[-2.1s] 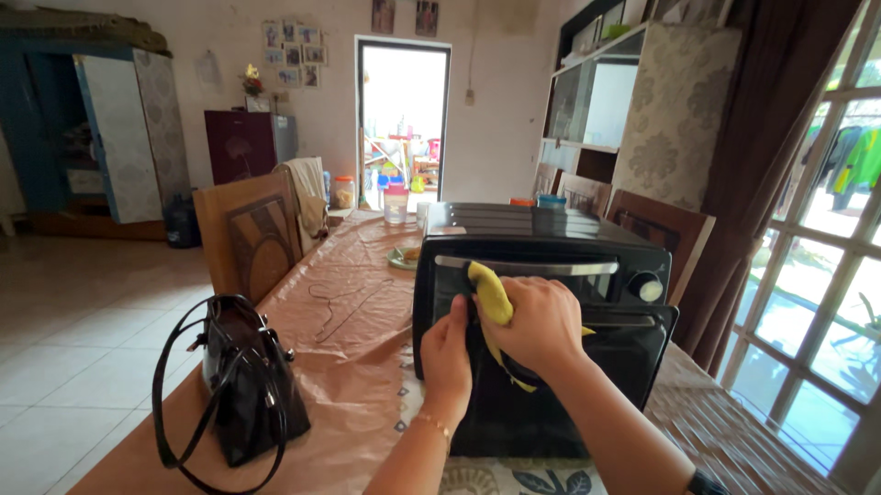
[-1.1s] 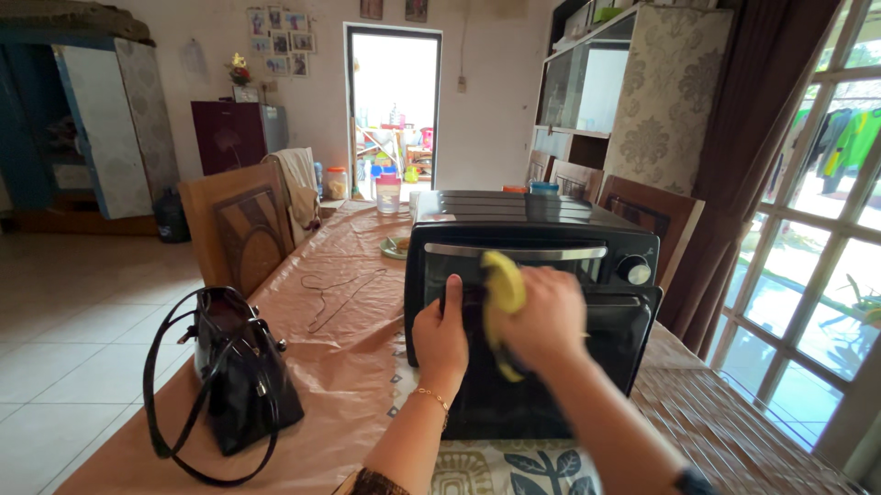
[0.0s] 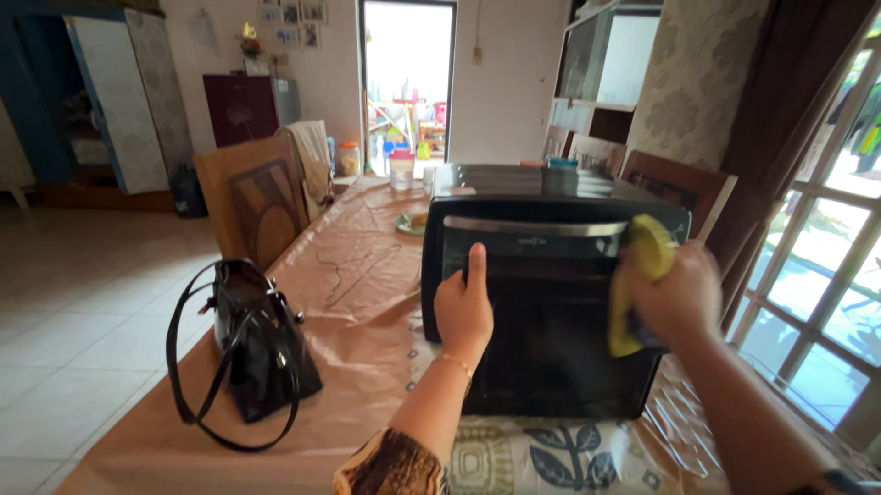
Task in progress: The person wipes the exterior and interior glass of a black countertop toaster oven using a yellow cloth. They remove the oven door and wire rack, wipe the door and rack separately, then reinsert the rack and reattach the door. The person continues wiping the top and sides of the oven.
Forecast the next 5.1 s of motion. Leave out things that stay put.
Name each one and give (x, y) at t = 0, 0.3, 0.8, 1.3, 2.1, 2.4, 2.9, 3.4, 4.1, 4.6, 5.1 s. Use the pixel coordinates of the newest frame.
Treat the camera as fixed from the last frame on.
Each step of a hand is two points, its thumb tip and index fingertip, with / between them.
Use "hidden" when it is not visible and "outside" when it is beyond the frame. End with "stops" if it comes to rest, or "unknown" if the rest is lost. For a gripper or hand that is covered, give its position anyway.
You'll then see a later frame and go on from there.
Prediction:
yellow and black cloth: (639, 272) (574, 274) (556, 275) (682, 303) (552, 255) (525, 255) (646, 271) (520, 260) (682, 301) (665, 376) (650, 319)
black baking tray: (562, 341) (570, 345) (570, 344) (568, 347) (581, 340) (580, 340) (569, 342) (587, 342) (576, 336) (581, 337) (590, 308)
left hand: (480, 249)/(478, 304) (471, 250)/(477, 304) (488, 254)/(477, 307) (489, 256)/(483, 310) (488, 247)/(497, 263) (483, 249)/(501, 270) (485, 246)/(483, 292) (487, 247)/(505, 270) (492, 245)/(490, 292) (488, 250)/(485, 292) (479, 257)/(503, 308)
right hand: (625, 252)/(654, 262) (569, 268)/(589, 265) (553, 277)/(569, 264) (701, 279)/(693, 275) (539, 256)/(552, 247) (501, 255)/(527, 250) (627, 251)/(648, 258) (513, 256)/(530, 256) (696, 273)/(694, 260) (701, 338)/(679, 344) (662, 286)/(677, 279)

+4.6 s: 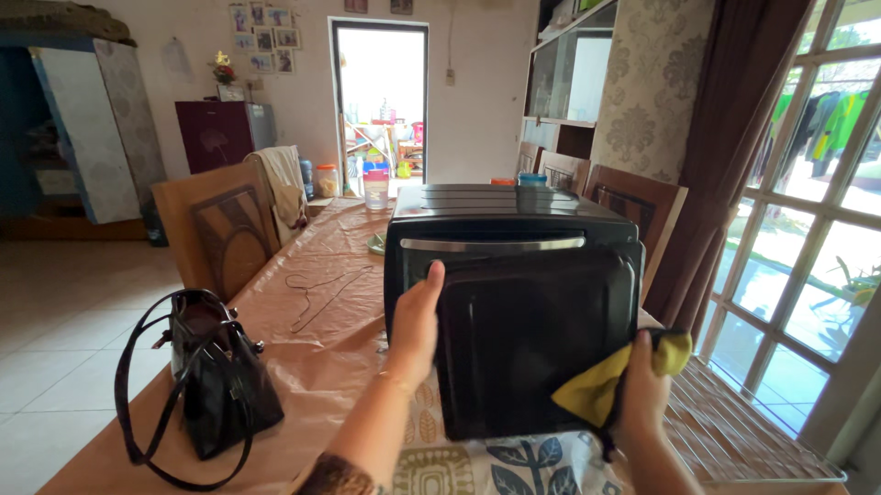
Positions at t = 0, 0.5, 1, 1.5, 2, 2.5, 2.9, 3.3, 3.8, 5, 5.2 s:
yellow and black cloth: (617, 377) (591, 322) (769, 363) (868, 443) (803, 419) (752, 368) (640, 345) (574, 305) (593, 267) (502, 393) (486, 377)
black baking tray: (534, 344) (531, 317) (616, 372) (698, 442) (683, 458) (692, 456) (703, 429) stops
glass oven door with silver handle: (482, 252) (482, 252) (482, 252) (482, 252) (482, 252) (482, 252) (482, 252) (495, 284) (487, 314) (482, 424) (481, 408)
left hand: (437, 264)/(438, 305) (427, 272)/(456, 321) (686, 438)/(684, 415) (630, 406)/(572, 362) (628, 421)/(609, 430) (640, 408)/(609, 427) (544, 307)/(533, 273) (501, 272)/(492, 232) (508, 318)/(499, 299) (517, 483)/(492, 454) (474, 370)/(459, 380)
right hand: (646, 337)/(628, 344) (599, 290)/(614, 283) (776, 318)/(733, 323) (834, 422)/(819, 437) (780, 425)/(787, 417) (759, 390)/(768, 365) (615, 347)/(625, 338) (560, 307)/(573, 279) (570, 262)/(604, 255) (494, 389)/(512, 367) (495, 401)/(501, 373)

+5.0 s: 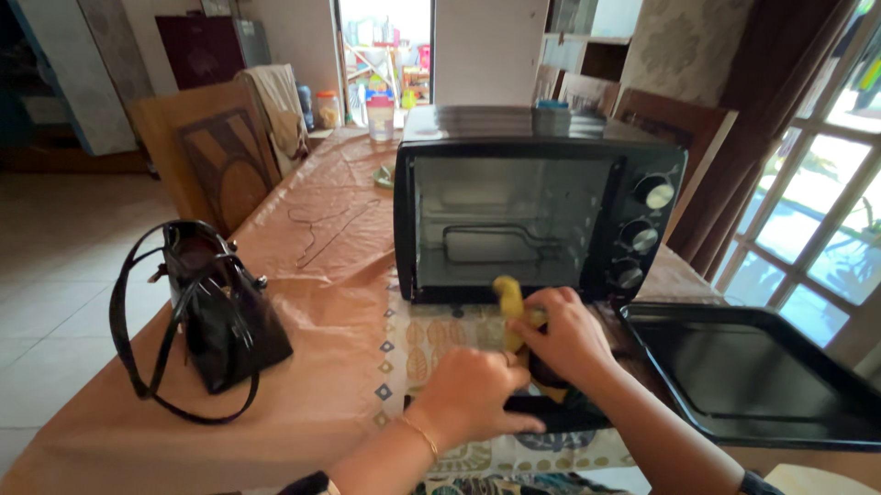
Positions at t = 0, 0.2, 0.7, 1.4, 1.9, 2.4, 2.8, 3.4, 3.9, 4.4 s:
yellow and black cloth: (520, 330) (504, 314) (450, 263) (422, 245) (420, 256) (423, 265) (428, 251) (430, 256) (428, 235) (422, 252)
glass oven door with silver handle: (498, 360) (488, 323) stops
left hand: (536, 422)/(510, 392) (493, 306)/(476, 316) (378, 242)/(394, 243) (401, 238)/(400, 229) (402, 239)/(397, 231) (399, 240)/(395, 231) stops
right hand: (513, 326)/(533, 303) (513, 338)/(520, 309) (459, 241)/(475, 240) (431, 222)/(440, 212) (426, 224)/(422, 228) (429, 238)/(426, 245) (431, 231)/(425, 231) (434, 233)/(430, 229) (431, 220)/(428, 211) (428, 231)/(422, 228)

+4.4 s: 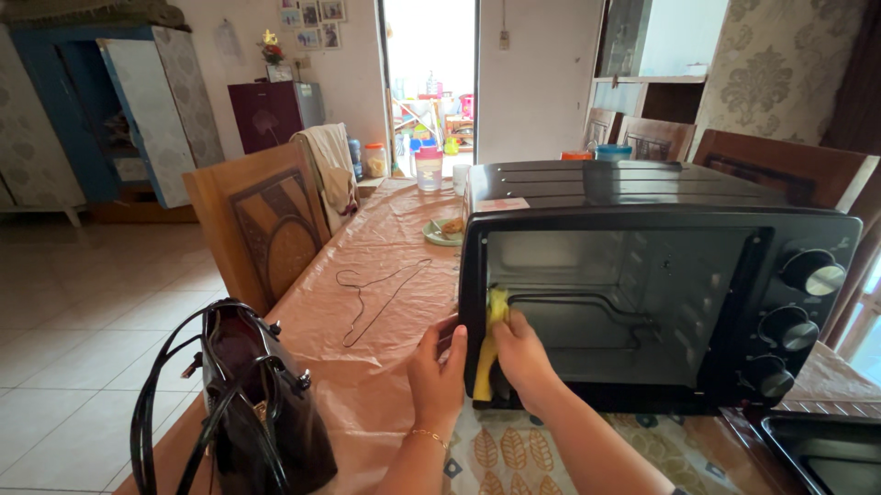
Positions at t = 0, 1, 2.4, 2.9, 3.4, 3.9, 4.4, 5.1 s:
yellow and black cloth: (490, 344) (495, 358) (497, 309) (494, 334) (494, 323) (494, 291) (494, 310) (499, 282)
left hand: (460, 328)/(458, 317) (457, 331)/(455, 320) (466, 335)/(455, 304) (462, 335)/(455, 316) (460, 332)/(456, 317) (460, 332)/(456, 317) (455, 272)/(459, 260) (462, 299)/(454, 265)
right hand: (498, 319)/(488, 313) (490, 335)/(487, 313) (496, 306)/(500, 280) (498, 321)/(501, 296) (495, 320)/(501, 289) (493, 303)/(499, 263) (493, 306)/(500, 276) (502, 275)/(499, 251)

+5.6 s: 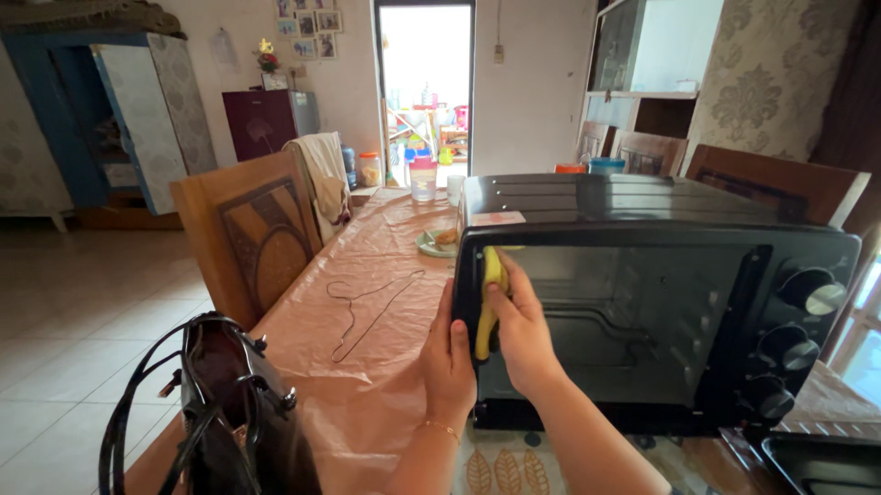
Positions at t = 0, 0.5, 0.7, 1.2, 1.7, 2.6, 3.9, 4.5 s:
yellow and black cloth: (490, 300) (491, 323) (490, 301) (488, 327) (491, 321) (490, 368) (551, 372) (506, 366)
left hand: (457, 318)/(448, 283) (457, 318)/(449, 283) (457, 319)/(450, 284) (457, 320)/(448, 283) (457, 322)/(448, 284) (458, 321)/(449, 283) (479, 344)/(447, 337) (500, 352)/(440, 343)
right hand: (491, 287)/(491, 256) (494, 307)/(494, 272) (497, 295)/(497, 265) (493, 314)/(490, 285) (497, 325)/(494, 303) (492, 352)/(481, 344) (579, 406)/(552, 385) (507, 409)/(492, 388)

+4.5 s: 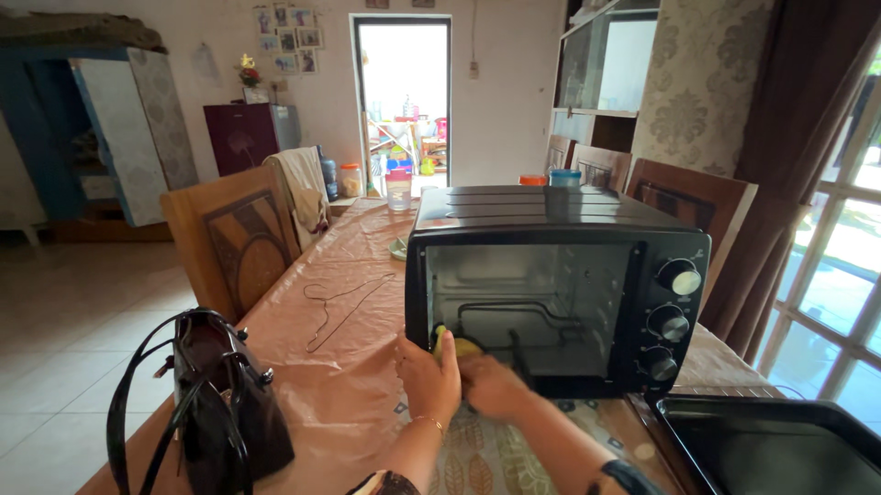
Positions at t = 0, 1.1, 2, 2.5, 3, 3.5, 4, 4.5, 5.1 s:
yellow and black cloth: (460, 349) (575, 327) (567, 326) (567, 317) (570, 311) (573, 294) (574, 283) (587, 271) (579, 271)
right hand: (460, 385)/(449, 368) (578, 367)/(583, 361) (582, 356)/(582, 334) (584, 345)/(582, 320) (591, 346)/(584, 321) (589, 325)/(589, 306) (596, 320)/(595, 296) (603, 316)/(600, 285) (599, 310)/(600, 285)

